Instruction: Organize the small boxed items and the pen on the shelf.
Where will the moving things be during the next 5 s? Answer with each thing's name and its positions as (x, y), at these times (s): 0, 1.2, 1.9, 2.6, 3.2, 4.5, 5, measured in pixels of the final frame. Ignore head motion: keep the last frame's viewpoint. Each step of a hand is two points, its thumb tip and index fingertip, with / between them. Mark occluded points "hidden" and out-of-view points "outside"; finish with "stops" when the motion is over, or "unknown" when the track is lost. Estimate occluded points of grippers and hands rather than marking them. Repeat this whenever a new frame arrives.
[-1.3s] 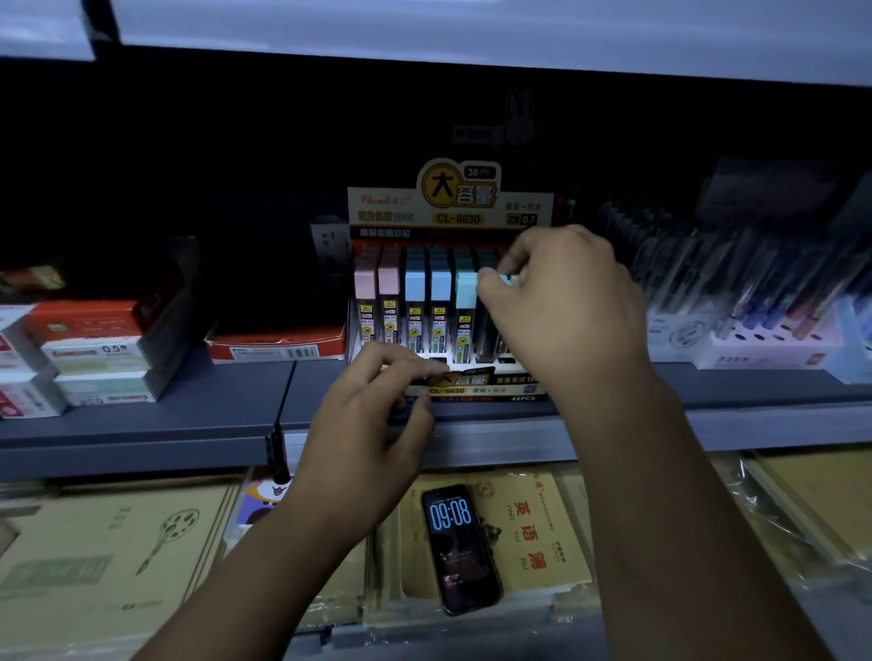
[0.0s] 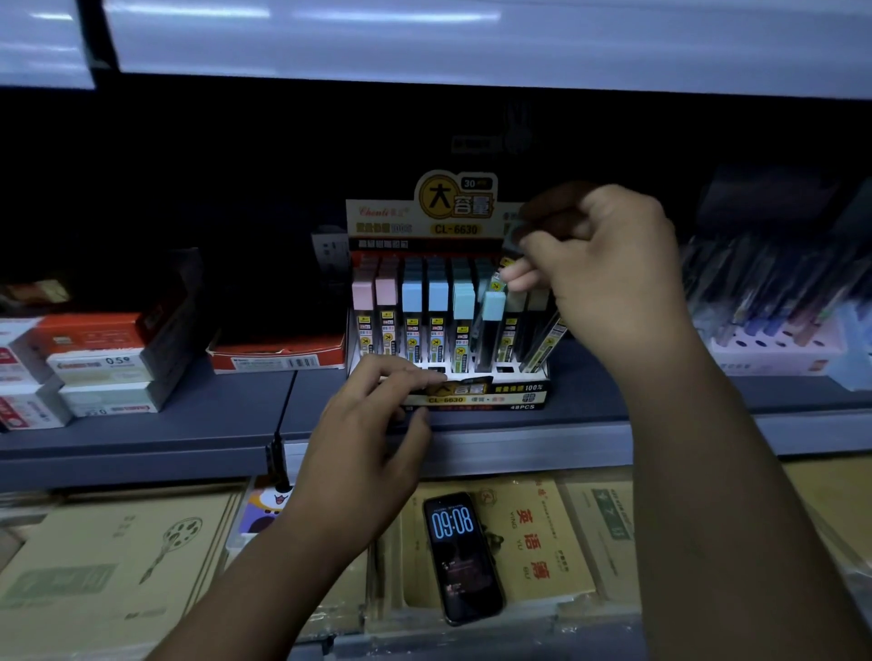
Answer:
teal-capped pencil lead tube: (504, 270) hidden hidden (489, 310) (489, 310) hidden hidden
teal-capped pencil lead tube: (489, 330) (488, 327) (485, 322) (512, 307) (507, 320) (488, 326) (488, 326)
left hand: (422, 410)/(444, 380) (421, 406)/(443, 376) (423, 408)/(444, 375) (428, 407)/(445, 373) (460, 408)/(472, 366) (458, 408)/(474, 367) (454, 415)/(472, 368)
right hand: (534, 236)/(521, 233) (525, 278)/(487, 270) (490, 282)/(493, 275) (551, 263)/(536, 248) (535, 267)/(509, 255) (526, 289)/(535, 281) (525, 285)/(539, 281)

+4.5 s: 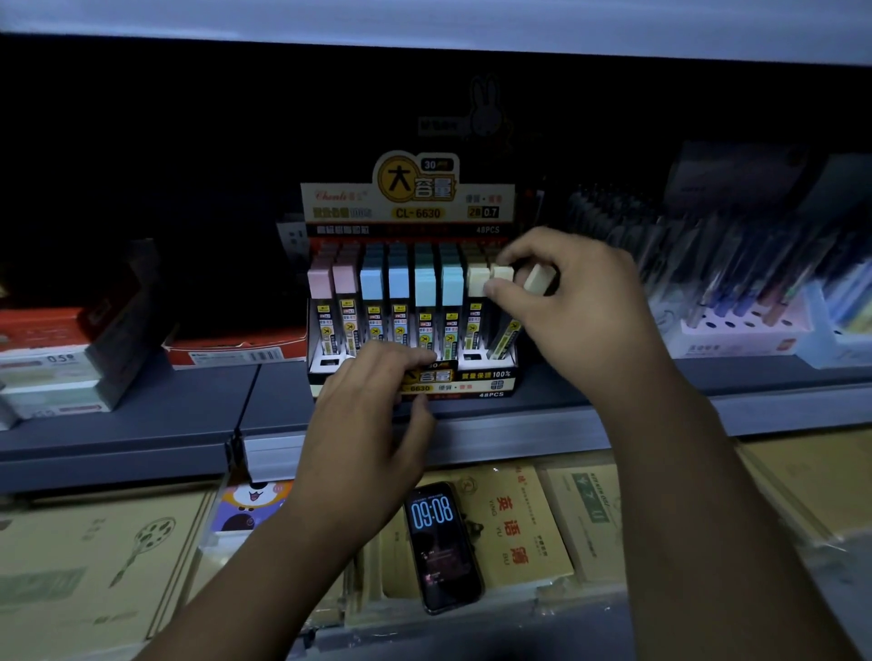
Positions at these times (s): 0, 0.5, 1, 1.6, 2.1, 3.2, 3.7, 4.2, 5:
cream-capped pencil lead tube: (499, 303) (496, 302) (498, 296) (514, 286) (515, 288) (499, 302) (497, 302) hidden hidden
cream-capped pencil lead tube: (519, 313) (519, 313) (519, 313) (519, 313) (519, 313) (519, 313) (515, 315) (490, 311) (464, 281)
left hand: (422, 397)/(438, 355) (419, 405)/(436, 356) (419, 406)/(438, 358) (421, 405)/(438, 356) (422, 406)/(439, 355) (422, 403)/(438, 356) (423, 402)/(439, 355) (425, 400)/(439, 353) (330, 368)/(315, 348)
right hand: (488, 274)/(497, 265) (487, 270)/(501, 265) (498, 254)/(506, 252) (549, 232)/(545, 224) (560, 237)/(535, 231) (527, 269)/(506, 259) (540, 279)/(552, 256) (514, 303)/(503, 273) (484, 355)/(508, 336)

